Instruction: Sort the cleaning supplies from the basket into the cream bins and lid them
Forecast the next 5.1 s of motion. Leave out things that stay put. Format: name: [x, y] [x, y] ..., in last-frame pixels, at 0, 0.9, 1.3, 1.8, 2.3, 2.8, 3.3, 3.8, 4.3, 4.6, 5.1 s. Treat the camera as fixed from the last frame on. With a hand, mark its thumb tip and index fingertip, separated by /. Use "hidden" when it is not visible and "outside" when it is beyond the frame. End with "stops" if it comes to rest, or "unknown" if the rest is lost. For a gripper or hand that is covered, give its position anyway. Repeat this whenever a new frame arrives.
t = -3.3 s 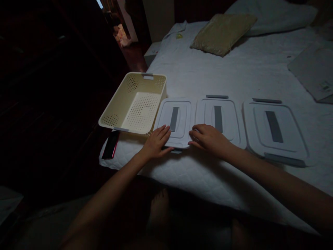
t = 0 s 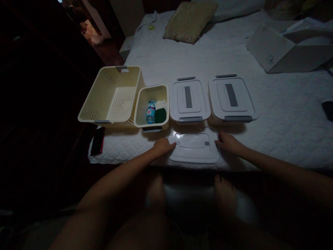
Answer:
left hand: [177, 143]/[168, 147] [185, 122]/[185, 119] [184, 124]/[184, 121] [183, 124]/[183, 123] [182, 125]/[182, 124] [184, 129]/[179, 129] [185, 115]/[183, 117] [179, 85]/[179, 83] [180, 85]/[178, 82] [179, 87]/[180, 85] [180, 87]/[182, 86]
right hand: [215, 140]/[218, 140] [194, 122]/[192, 119] [195, 122]/[193, 122] [194, 122]/[193, 122] [195, 122]/[193, 125] [195, 130]/[192, 131] [197, 109]/[194, 106] [195, 80]/[195, 76] [186, 80]/[191, 74] [183, 79]/[185, 79] [182, 78]/[186, 78]

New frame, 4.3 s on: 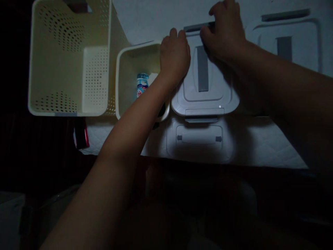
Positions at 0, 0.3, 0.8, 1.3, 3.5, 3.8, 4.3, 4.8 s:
white lid with gray handle: [203, 72] [203, 72] [203, 72] [203, 72] [202, 67] hidden [195, 167] [207, 144]
left hand: [188, 43]/[185, 35] [187, 47]/[188, 42] [188, 48]/[191, 45] [190, 51]/[195, 47] [177, 71]/[179, 63] [161, 73]/[165, 69] [152, 128]/[168, 138] [172, 138]/[169, 142]
right hand: [202, 30]/[211, 14] [194, 29]/[198, 28] [194, 24]/[199, 26] unknown

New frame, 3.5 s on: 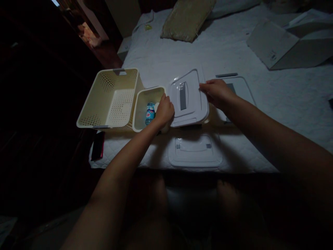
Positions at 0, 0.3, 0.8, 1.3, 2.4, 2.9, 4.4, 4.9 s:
white lid with gray handle: [186, 98] [186, 75] [186, 152] [199, 149] [194, 150] stops
left hand: [173, 100]/[174, 96] [164, 100]/[166, 99] [158, 130]/[168, 138] [172, 146]/[170, 149] [182, 132]/[179, 133] [219, 116]/[218, 116] [231, 125]/[229, 125] [234, 114]/[227, 117]
right hand: [199, 85]/[199, 86] [197, 73]/[205, 68] [202, 171]/[197, 171] [200, 165]/[197, 166] [200, 129]/[196, 126] [237, 114]/[235, 111] [243, 127]/[240, 130] [250, 109]/[246, 108]

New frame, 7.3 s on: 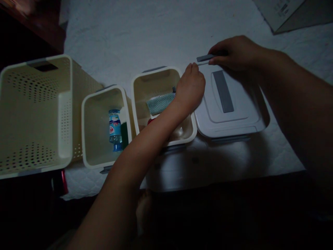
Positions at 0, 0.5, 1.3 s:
left hand: [198, 78]/[201, 73] [198, 79]/[208, 69] [198, 80]/[202, 69]

